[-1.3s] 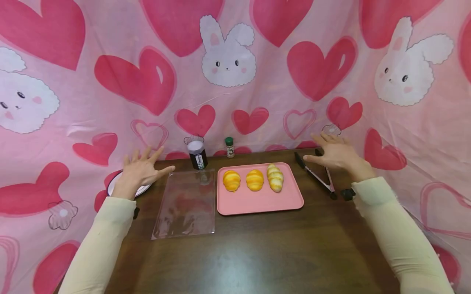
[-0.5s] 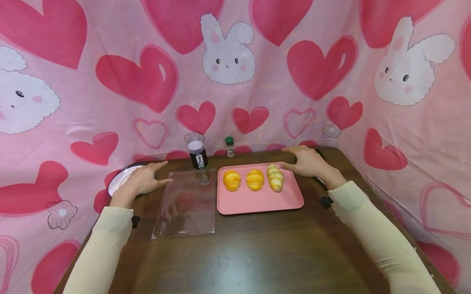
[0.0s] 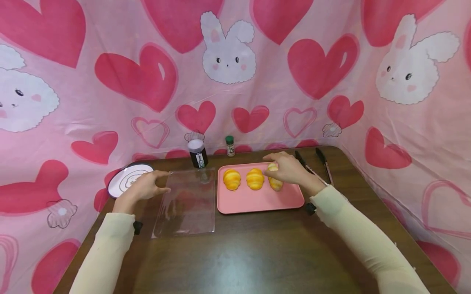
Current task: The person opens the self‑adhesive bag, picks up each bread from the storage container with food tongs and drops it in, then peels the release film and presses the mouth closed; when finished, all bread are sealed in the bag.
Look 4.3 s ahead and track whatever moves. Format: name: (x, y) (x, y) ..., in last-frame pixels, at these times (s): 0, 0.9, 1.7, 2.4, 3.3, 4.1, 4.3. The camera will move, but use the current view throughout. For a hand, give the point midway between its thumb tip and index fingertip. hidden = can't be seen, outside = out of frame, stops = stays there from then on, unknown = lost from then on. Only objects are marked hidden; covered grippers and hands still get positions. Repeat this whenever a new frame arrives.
left hand: (169, 182) (170, 191) (170, 194) (172, 198) (173, 203) (168, 193) (166, 189)
right hand: (264, 167) (227, 186) (213, 196) (211, 203) (210, 205) (213, 196) (215, 191)

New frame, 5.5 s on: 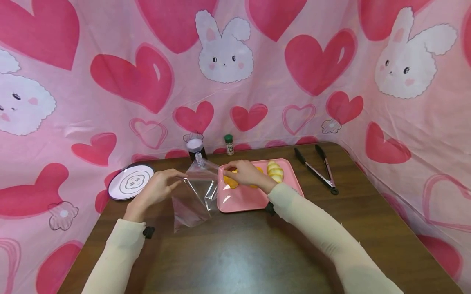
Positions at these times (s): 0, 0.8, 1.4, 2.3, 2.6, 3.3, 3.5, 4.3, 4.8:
clear plastic bag: (197, 194) (199, 191) (203, 205) (205, 203) stops
left hand: (182, 181) (188, 183) (202, 181) (214, 177) (211, 178) (209, 179) (208, 179) (210, 181) (213, 182)

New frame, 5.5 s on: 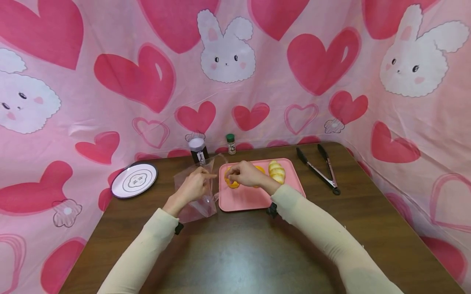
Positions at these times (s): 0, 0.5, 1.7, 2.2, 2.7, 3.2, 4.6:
metal tongs with black tips: (322, 170) (322, 170) (322, 170) (322, 170) (322, 170) (319, 167) (317, 159)
right hand: (227, 179) (227, 180) (280, 159) (309, 161) (329, 167) (329, 174) (327, 162)

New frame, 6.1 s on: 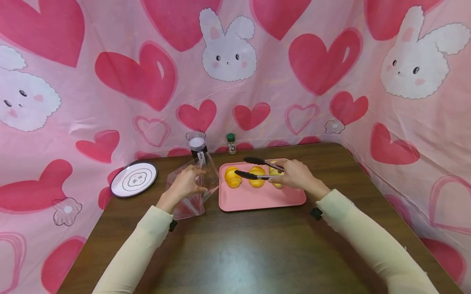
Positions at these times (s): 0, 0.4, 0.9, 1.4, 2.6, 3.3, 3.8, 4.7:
metal tongs with black tips: (265, 171) (259, 175) (256, 176) (254, 177) (257, 171) (250, 172) (247, 177) (246, 178)
golden croissant bread: (233, 177) (233, 177) (233, 177) (233, 177) (231, 168) (217, 169) (217, 178) (218, 180)
right hand: (272, 173) (267, 182) (263, 182) (260, 181) (267, 174) (256, 174) (257, 179) (254, 180)

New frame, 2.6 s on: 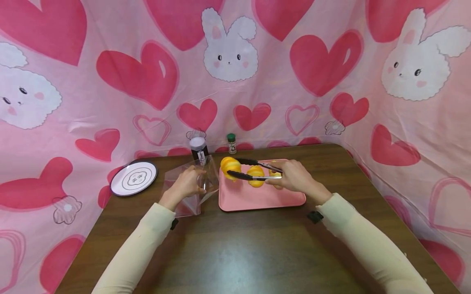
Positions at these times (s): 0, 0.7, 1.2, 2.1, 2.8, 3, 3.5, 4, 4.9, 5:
clear plastic bag: (193, 199) (191, 200) (191, 200) (189, 199) (189, 200) (189, 200) (188, 200) (174, 181) stops
metal tongs with black tips: (258, 171) (250, 173) (248, 177) (246, 179) (245, 182) (245, 182) (245, 182) (244, 186) (245, 194) (245, 194)
golden croissant bread: (231, 168) (217, 169) (218, 178) (218, 180) (218, 187) (218, 187) (218, 187) (217, 194) stops
right hand: (267, 174) (256, 175) (257, 179) (255, 180) (253, 184) (253, 185) (251, 185) (252, 190) (254, 200) (253, 198)

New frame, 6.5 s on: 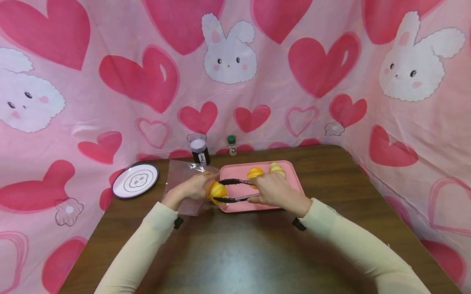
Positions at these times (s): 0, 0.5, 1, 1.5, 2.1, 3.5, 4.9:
clear plastic bag: (182, 176) (183, 177) (180, 177) (179, 175) (180, 175) (192, 175) (193, 176)
left hand: (213, 188) (211, 187) (212, 187) (213, 184) (213, 183) (223, 186) (226, 185)
right hand: (251, 196) (253, 201) (251, 198) (249, 195) (249, 193) (241, 190) (237, 190)

